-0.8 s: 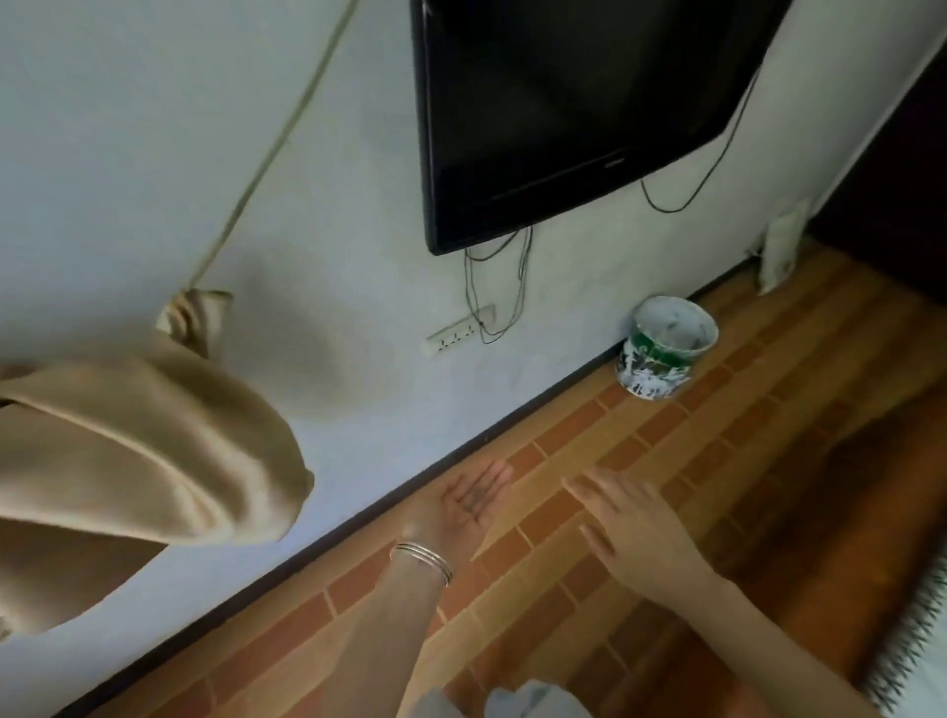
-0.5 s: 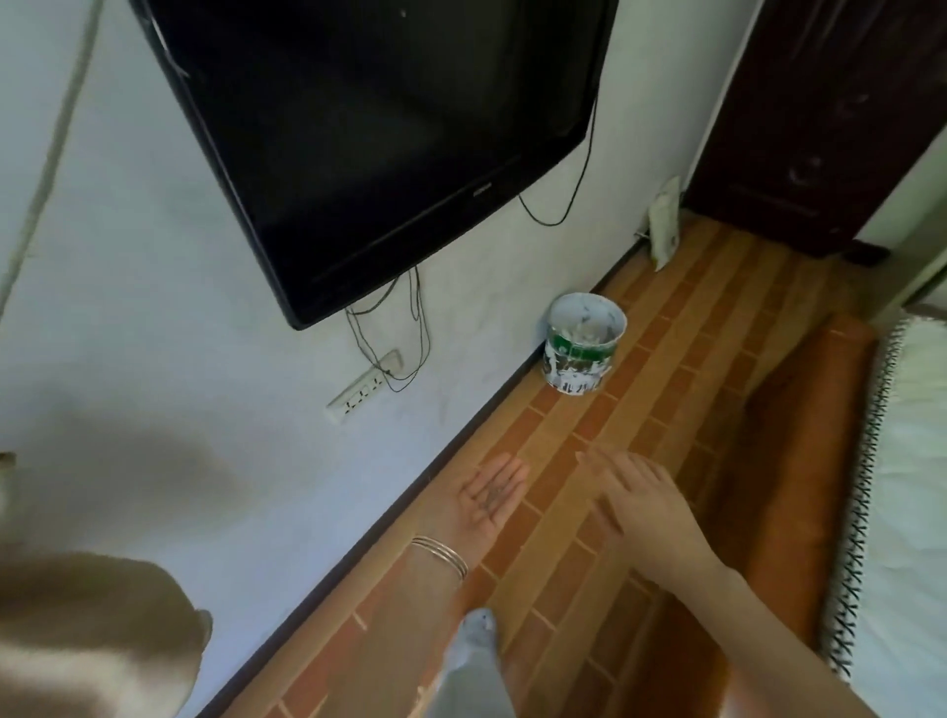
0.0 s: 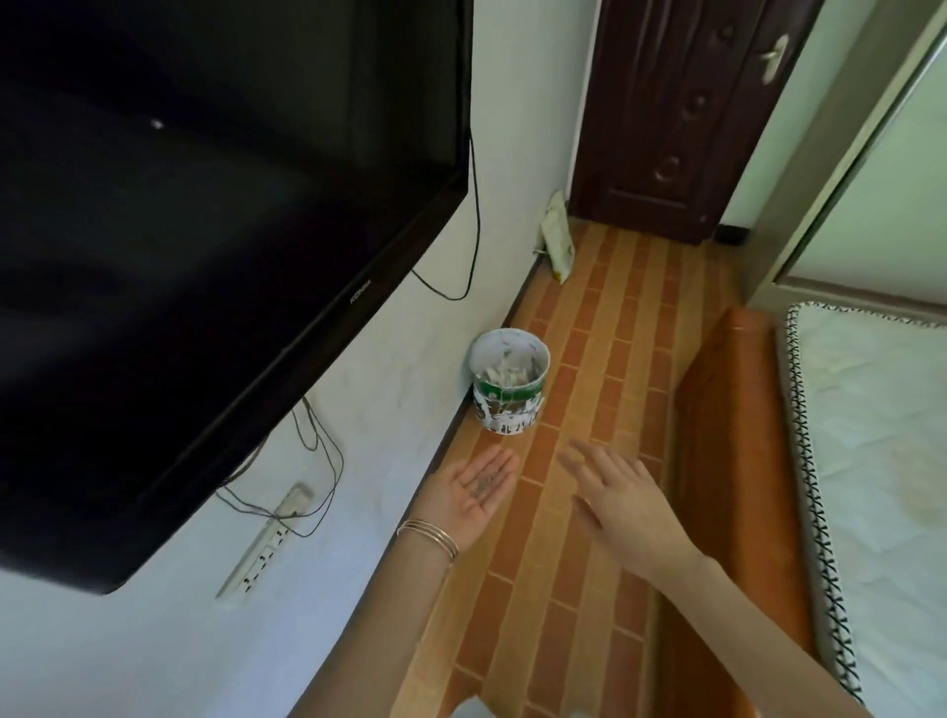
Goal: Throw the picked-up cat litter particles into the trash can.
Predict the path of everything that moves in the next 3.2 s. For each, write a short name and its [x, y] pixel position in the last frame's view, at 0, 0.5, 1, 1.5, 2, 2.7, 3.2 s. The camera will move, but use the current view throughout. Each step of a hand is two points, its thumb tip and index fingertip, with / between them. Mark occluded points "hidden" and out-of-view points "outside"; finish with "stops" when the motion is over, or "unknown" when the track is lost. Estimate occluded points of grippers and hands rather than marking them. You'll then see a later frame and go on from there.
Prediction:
small clump of gray cat litter particles: [484, 484] [535, 367] [567, 273] [548, 235] [521, 264] hidden hidden
left hand: [475, 463]/[505, 459] [530, 353]/[552, 349] [563, 258]/[572, 257] [544, 228]/[559, 222] [517, 258]/[528, 256] [499, 288]/[506, 284] [507, 262]/[503, 266]
right hand: [574, 501]/[558, 455] [603, 381]/[588, 348] [631, 260]/[615, 244] [598, 215]/[584, 202] [568, 231]/[554, 223] [546, 265]/[533, 259] [541, 249]/[529, 242]

